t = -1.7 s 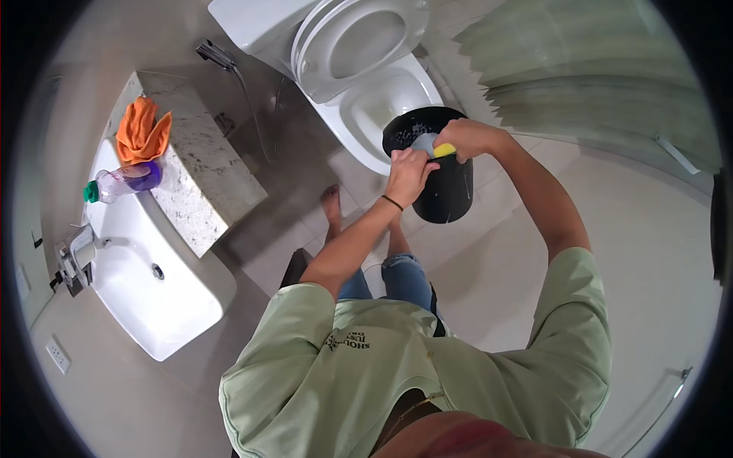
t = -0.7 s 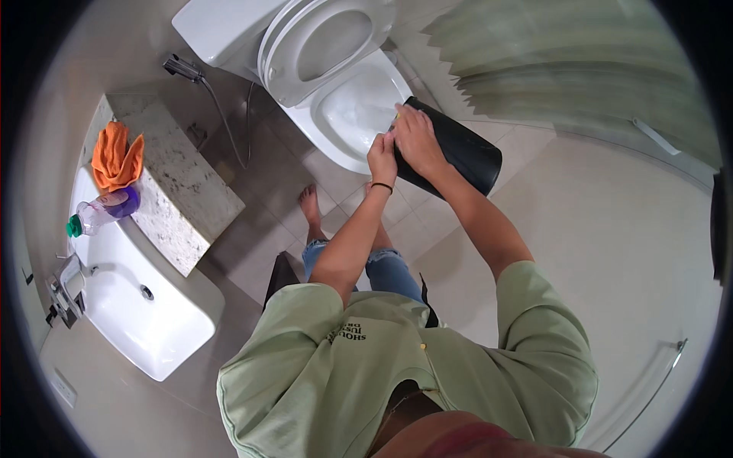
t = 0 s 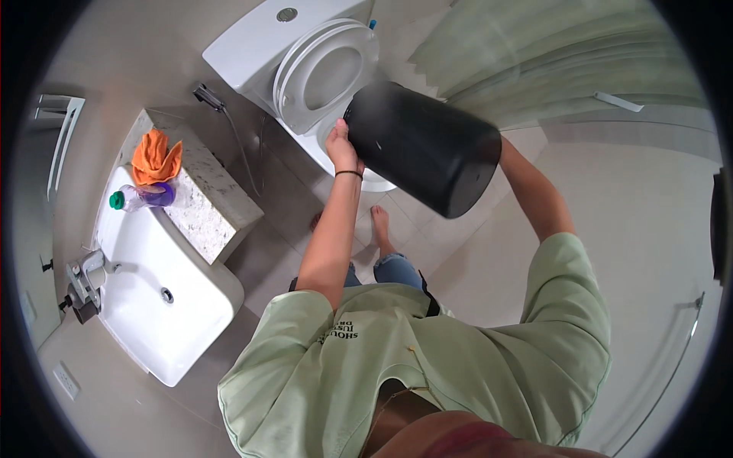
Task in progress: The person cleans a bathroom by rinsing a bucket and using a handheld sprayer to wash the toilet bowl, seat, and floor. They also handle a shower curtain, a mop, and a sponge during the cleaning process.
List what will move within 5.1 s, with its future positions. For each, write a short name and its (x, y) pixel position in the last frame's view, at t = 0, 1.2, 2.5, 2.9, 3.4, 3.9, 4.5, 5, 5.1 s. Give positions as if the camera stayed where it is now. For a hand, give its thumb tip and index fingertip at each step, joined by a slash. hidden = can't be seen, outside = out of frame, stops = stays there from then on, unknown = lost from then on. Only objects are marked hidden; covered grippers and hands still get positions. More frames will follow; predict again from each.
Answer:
black plastic bucket: (421, 147) (418, 134) (344, 180) (310, 214) (311, 222) (324, 222) (370, 142) (349, 139) (355, 140)
chrome handheld sprayer: (208, 97) (208, 97) (208, 97) (227, 83) (211, 80) (475, 111) (408, 200) (420, 213) (421, 218)
left hand: (339, 120)/(353, 122) (393, 112)/(388, 117) (347, 191)/(330, 184) (339, 217)/(323, 201) (322, 229)/(306, 214) (336, 241)/(325, 228) (377, 140)/(373, 127) (362, 133)/(356, 121) (370, 134)/(360, 121)
right hand: (451, 119)/(446, 109) (471, 88)/(468, 86) (252, 33)/(256, 11) (208, 91)/(231, 79) (197, 92)/(211, 92) (480, 102)/(477, 104) (419, 202)/(395, 204) (428, 217)/(403, 220) (430, 221)/(406, 224)

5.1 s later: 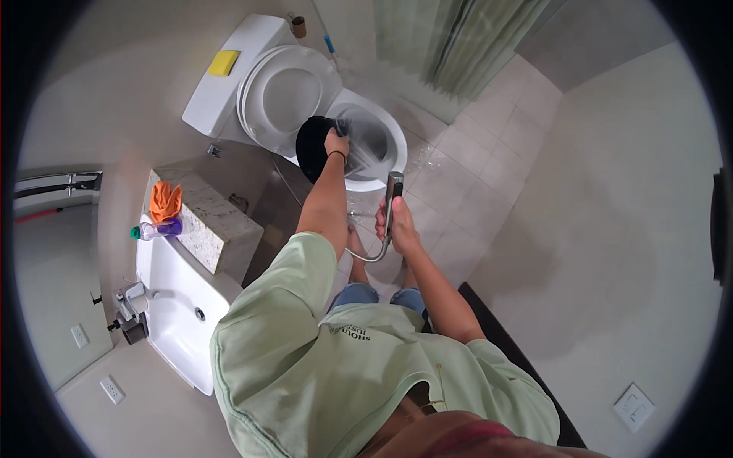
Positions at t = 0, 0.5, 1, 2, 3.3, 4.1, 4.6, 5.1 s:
black plastic bucket: (334, 147) (337, 135) (437, 147) (422, 185) (416, 196) (420, 189) stops
chrome handheld sprayer: (393, 196) (432, 213) (457, 250) (441, 258) (426, 240) (419, 202) (414, 239) (422, 237)
left hand: (345, 136)/(335, 128) (370, 125)/(358, 120) (450, 157)/(449, 152) (413, 233)/(415, 227) (406, 203)/(405, 204) (396, 185)/(412, 194) (393, 192)/(393, 195) (399, 189)/(402, 195)
right hand: (400, 196)/(383, 207) (438, 215)/(417, 218) (470, 253)/(445, 248) (451, 266)/(431, 253) (427, 241)/(415, 238) (418, 202)/(408, 206) (416, 237)/(401, 241) (423, 235)/(409, 241)

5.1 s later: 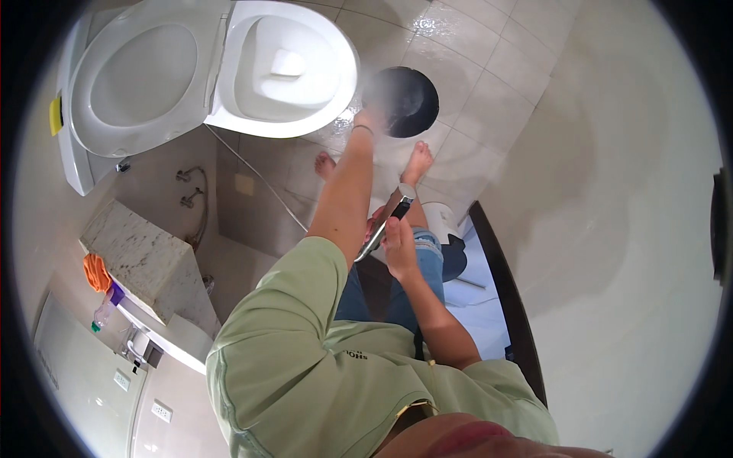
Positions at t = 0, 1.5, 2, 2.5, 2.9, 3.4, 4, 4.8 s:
chrome handheld sprayer: (395, 210) (388, 177) (376, 183) (81, 252) (93, 198) (99, 177) stops
left hand: (374, 102)/(381, 108) (386, 185)/(375, 185) (377, 186)/(365, 191) (121, 195)/(133, 197) (116, 157)/(115, 166) (124, 143)/(121, 150) (156, 137)/(156, 152) (306, 126)/(300, 126)
right hand: (394, 216)/(377, 216) (416, 124)/(411, 122) (417, 124)/(411, 108) (443, 186)/(441, 176) (471, 268)/(470, 257) (448, 319)/(450, 309) (547, 300)/(550, 303) (668, 127)/(661, 115)

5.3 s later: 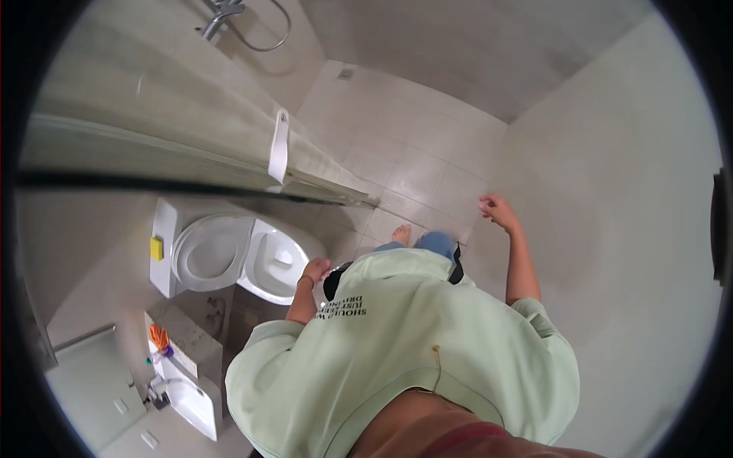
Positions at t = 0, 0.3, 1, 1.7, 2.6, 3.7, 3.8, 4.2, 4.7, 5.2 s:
pale shower curtain: (172, 143) (172, 143) (39, 176) (53, 160) (131, 135) (162, 116) (161, 117) (157, 107) (158, 78) (168, 78)
white curtain tieback strap: (278, 147) (278, 147) (278, 147) hidden (118, 107) (140, 102) (140, 98) (142, 56) (146, 30) (165, 20)
left hand: (326, 264)/(328, 265) (333, 253)/(336, 256) (278, 123)/(225, 185) (122, 90)/(91, 99) (127, 125)/(116, 128) (147, 108)/(141, 110) (147, 108)/(139, 115) (148, 76)/(131, 89) (152, 66)/(134, 75) (155, 64)/(148, 68)
right hand: (477, 206)/(478, 200) (460, 138)/(459, 137) (181, 74)/(176, 79) (101, 106)/(94, 119) (130, 116)/(120, 124) (145, 94)/(140, 107) (145, 94)/(137, 104) (144, 75)/(144, 80) (155, 39)/(149, 43) (179, 35)/(171, 35)

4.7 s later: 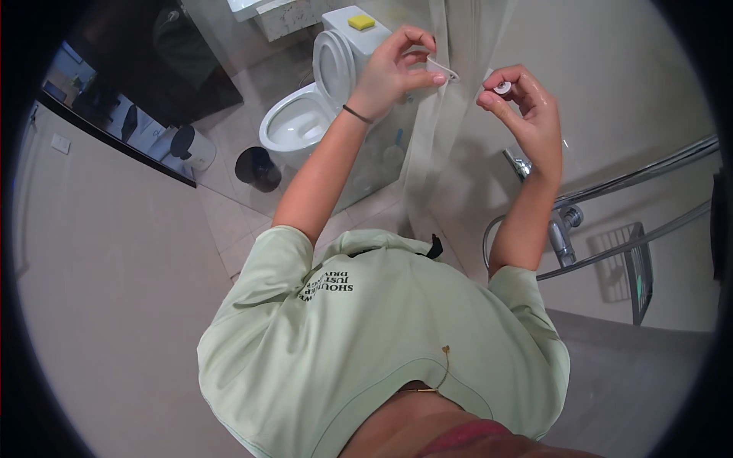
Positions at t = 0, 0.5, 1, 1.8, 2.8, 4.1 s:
pale shower curtain: (452, 92) (428, 104) (414, 111) (426, 104) (393, 128) outside
white curtain tieback strap: (442, 69) (460, 111) (453, 111) (407, 63) (356, 84) (433, 71)
left hand: (441, 82)/(431, 50) (429, 85)/(422, 73) (409, 78)/(392, 58) (411, 65)/(404, 45) (288, 234)/(302, 196) (412, 30)/(411, 11)
right hand: (484, 96)/(490, 87) (461, 138)/(463, 124) (455, 117)/(464, 88) (429, 70)/(456, 80) (452, 65)/(477, 74) (410, 65)/(425, 59)

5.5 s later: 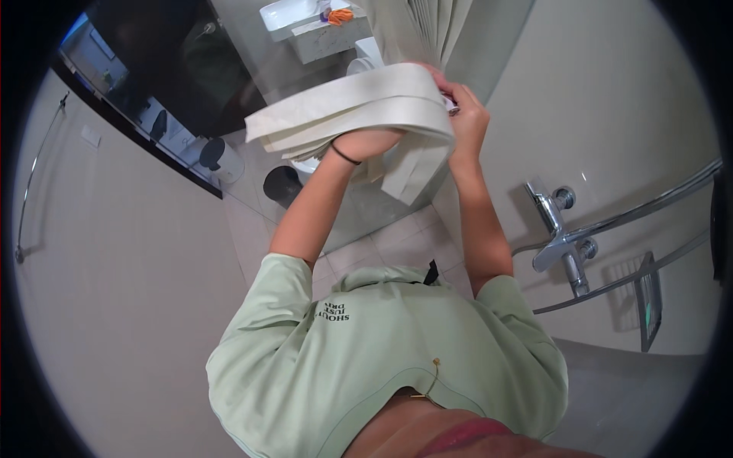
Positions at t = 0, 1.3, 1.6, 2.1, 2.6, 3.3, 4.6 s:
pale shower curtain: (401, 92) (396, 49) (397, 47) (418, 65) (414, 46) (412, 32) (400, 50)
white curtain tieback strap: (451, 105) (454, 90) (461, 93) (480, 89) (469, 76) (426, 70) (453, 80)
left hand: (431, 109)/(442, 87) (393, 66)/(397, 43) (418, 63)/(425, 38) (398, 73)/(384, 34) (423, 58)/(421, 47) (413, 67)/(421, 55) (435, 70)/(435, 48)
right hand: (433, 95)/(443, 87) (431, 78)/(446, 73) (441, 83)/(454, 75) (461, 83)/(466, 72) (450, 75)/(458, 64) (452, 68)/(463, 54) (461, 89)/(464, 83)

